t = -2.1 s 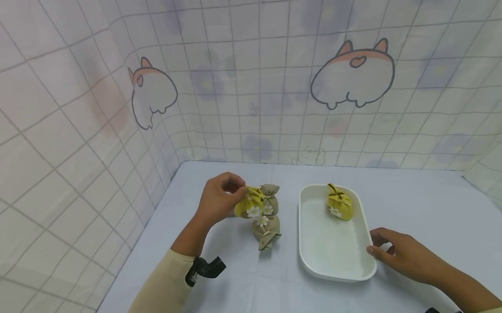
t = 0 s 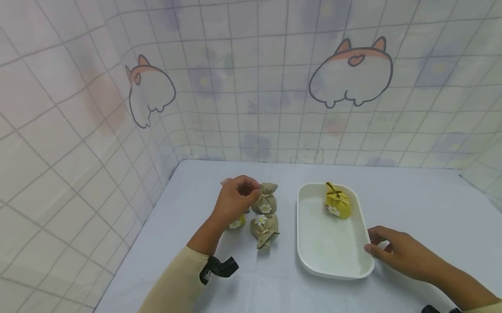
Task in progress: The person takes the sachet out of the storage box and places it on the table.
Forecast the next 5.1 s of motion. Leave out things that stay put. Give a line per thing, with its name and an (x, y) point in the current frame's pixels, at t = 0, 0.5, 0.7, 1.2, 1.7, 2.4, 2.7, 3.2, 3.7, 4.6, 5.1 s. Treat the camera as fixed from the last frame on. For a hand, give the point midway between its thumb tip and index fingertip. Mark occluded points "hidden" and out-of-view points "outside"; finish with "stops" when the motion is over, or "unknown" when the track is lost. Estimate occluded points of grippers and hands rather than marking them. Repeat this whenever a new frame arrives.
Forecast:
yellow sachet with white flower: (338, 203) (338, 203) (338, 203) (338, 203) (338, 203) (338, 203) (338, 203) (338, 203) (337, 206) (331, 212) (327, 207)
left hand: (259, 189) (280, 188) (287, 188) (299, 186) (309, 187) (318, 185) (321, 185) (324, 184) (328, 192) (329, 194) (326, 189)

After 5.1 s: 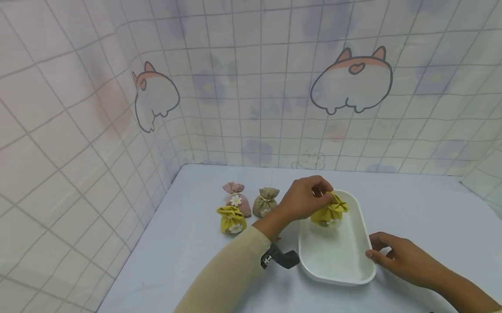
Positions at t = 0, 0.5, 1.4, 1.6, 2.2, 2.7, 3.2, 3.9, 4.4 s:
yellow sachet with white flower: (329, 211) (318, 204) (296, 201) (292, 199) (272, 201) (262, 207) (248, 215) (240, 225) (231, 234)
left hand: (328, 194) (316, 185) (293, 181) (289, 181) (270, 183) (256, 188) (242, 197) (235, 206) (226, 207)

